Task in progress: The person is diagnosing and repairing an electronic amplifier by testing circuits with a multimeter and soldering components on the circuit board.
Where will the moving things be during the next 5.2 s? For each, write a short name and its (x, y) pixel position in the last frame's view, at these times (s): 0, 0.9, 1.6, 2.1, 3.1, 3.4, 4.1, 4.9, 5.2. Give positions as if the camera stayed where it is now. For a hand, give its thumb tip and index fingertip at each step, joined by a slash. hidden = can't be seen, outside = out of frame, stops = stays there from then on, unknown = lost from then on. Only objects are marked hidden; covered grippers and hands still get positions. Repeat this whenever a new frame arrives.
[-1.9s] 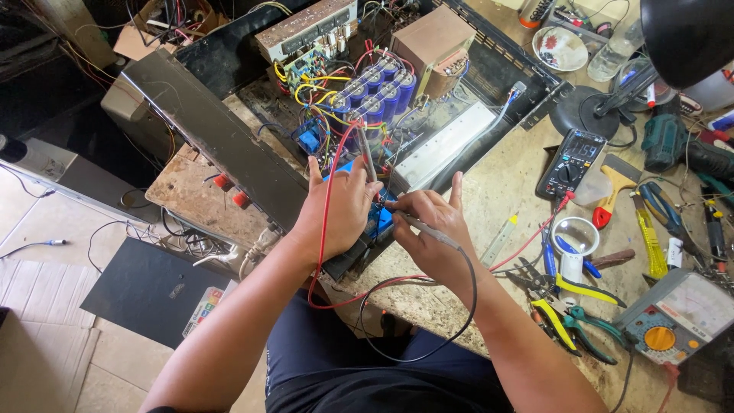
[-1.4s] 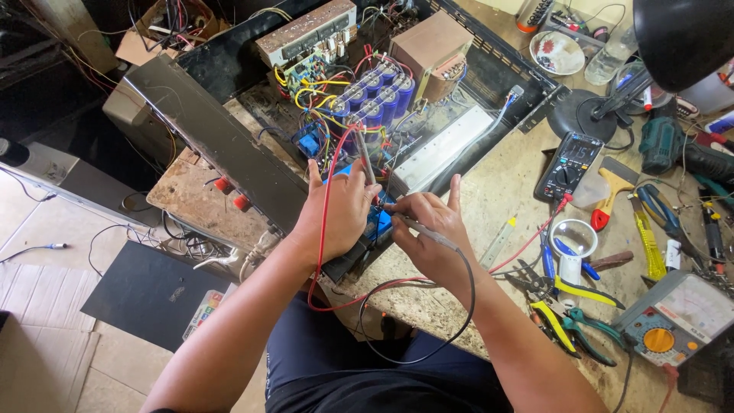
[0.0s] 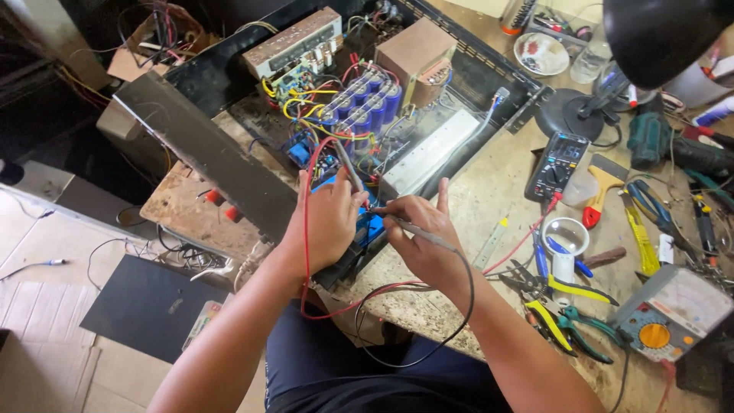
red multimeter probe: (349, 168) (459, 221) (527, 280) (496, 311) (485, 299) stops
black multimeter probe: (421, 233) (487, 220) (515, 285) (508, 318) (494, 306) hidden hidden hidden hidden
left hand: (369, 196)/(348, 170) (430, 259)/(435, 211) (258, 104)/(243, 109) (257, 101)/(248, 106) (256, 100)/(252, 101) (257, 100)/(255, 101) (256, 96)/(246, 99) (228, 122)/(238, 140) (232, 124)/(240, 139)
right hand: (387, 223)/(388, 215) (472, 231)/(461, 223) (518, 293)/(516, 285) (478, 328)/(481, 314) (534, 27)/(531, 31) (472, 17)/(488, 52) (462, 20)/(467, 48) (457, 17)/(471, 35) (456, 18)/(475, 33)

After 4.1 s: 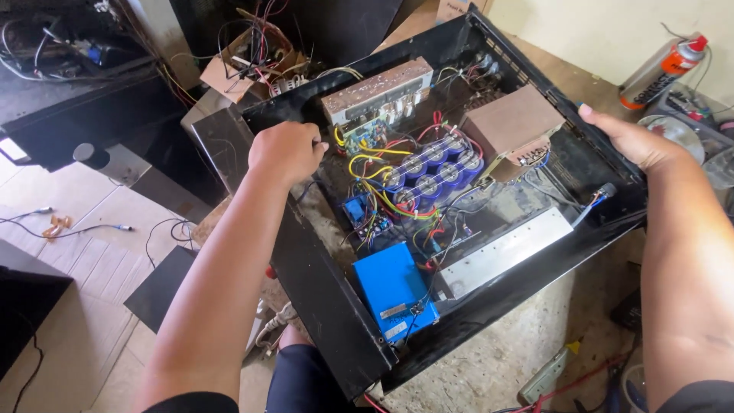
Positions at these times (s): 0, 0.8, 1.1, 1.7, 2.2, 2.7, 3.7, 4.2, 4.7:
left hand: (323, 143)/(314, 140) (291, 161)/(296, 181) (294, 163)/(298, 180) (308, 160)/(292, 181) (319, 162)/(292, 175) stops
right hand: (580, 106)/(575, 130) (575, 104)/(585, 118) (573, 106)/(590, 117) (580, 110)/(598, 118) (582, 109)/(589, 122) (585, 109)/(603, 118) stops

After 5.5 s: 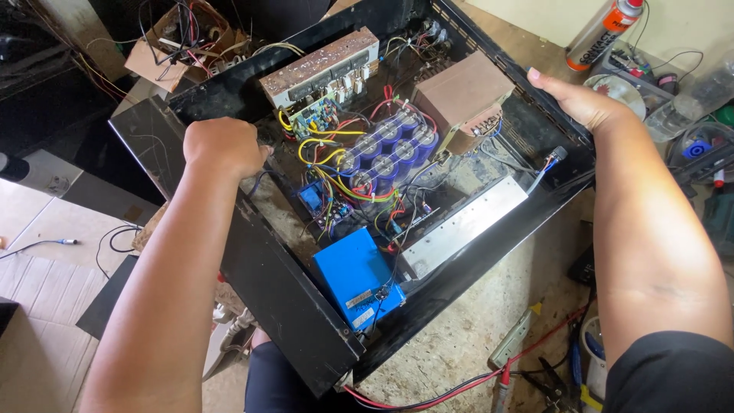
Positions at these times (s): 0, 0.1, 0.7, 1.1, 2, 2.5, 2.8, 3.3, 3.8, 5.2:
left hand: (267, 147)/(245, 155) (267, 146)/(244, 158) (268, 146)/(241, 167) (267, 145)/(240, 170) (269, 151)/(253, 144) (278, 141)/(254, 135) (277, 143)/(254, 133) (267, 142)/(243, 135) (273, 139)/(249, 132) (270, 147)/(256, 143)
right hand: (527, 71)/(548, 81) (528, 70)/(546, 80) (527, 71)/(545, 79) (526, 71)/(549, 80) (533, 72)/(523, 104) (547, 65)/(535, 96) (547, 72)/(538, 89) (546, 70)/(533, 81) (538, 86)/(549, 72) (537, 89)/(551, 74)

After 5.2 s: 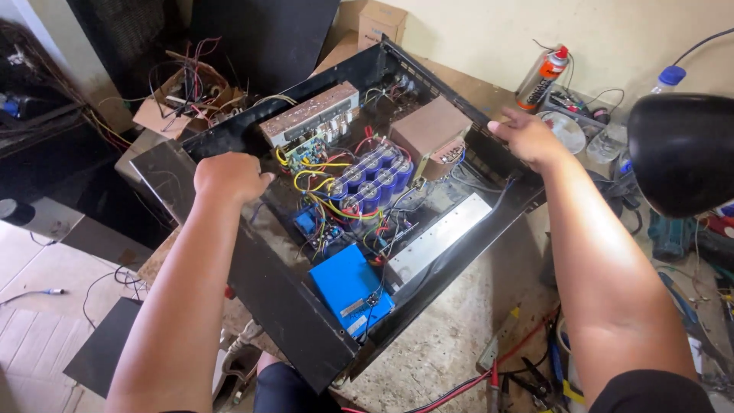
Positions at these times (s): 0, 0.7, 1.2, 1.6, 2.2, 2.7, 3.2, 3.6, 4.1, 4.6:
left hand: (267, 180)/(254, 179) (272, 174)/(247, 193) (274, 174)/(255, 174) (274, 174)/(253, 175) (275, 175)/(252, 180) (274, 175)/(254, 181) (274, 175)/(252, 185) (274, 175)/(252, 186) (275, 174)/(253, 177) (275, 174)/(256, 174)
right hand: (489, 125)/(499, 113) (492, 126)/(499, 115) (491, 123)/(493, 126) (492, 125)/(496, 121) (492, 126)/(495, 122) (492, 125)/(494, 129) (492, 125)/(496, 118) (493, 126)/(503, 110) (492, 125)/(494, 126) (492, 127)/(495, 130)

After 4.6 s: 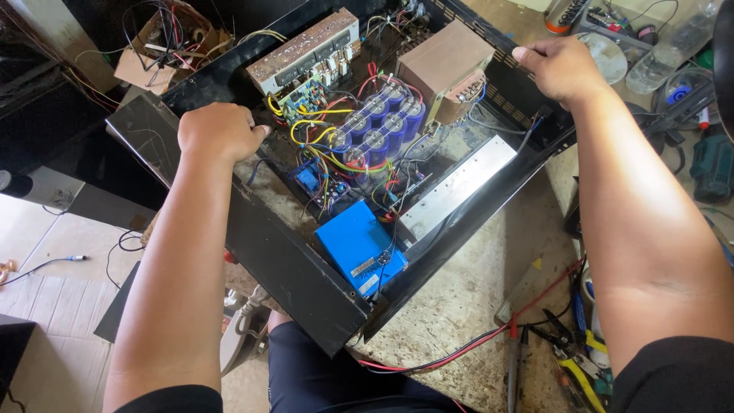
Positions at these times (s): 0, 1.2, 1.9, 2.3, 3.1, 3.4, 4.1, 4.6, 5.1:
small black circuit board with wires: (384, 257) (384, 257) (384, 257) (384, 257) (384, 257) (384, 257) (357, 247) (360, 250) (353, 244)
left hand: (267, 125)/(246, 126) (268, 125)/(247, 126) (266, 125)/(246, 127) (265, 124)/(244, 133) (258, 149)/(256, 144) (258, 165)/(260, 162) (298, 190)/(299, 184) (338, 264)/(362, 225) (350, 263)/(365, 213)
right hand: (516, 52)/(519, 57) (516, 51)/(519, 50) (516, 50)/(521, 41) (515, 49)/(518, 53) (393, 270)/(372, 252) (386, 267)/(376, 257) (353, 272)/(350, 249) (349, 259)/(345, 253) (350, 262)/(347, 247)

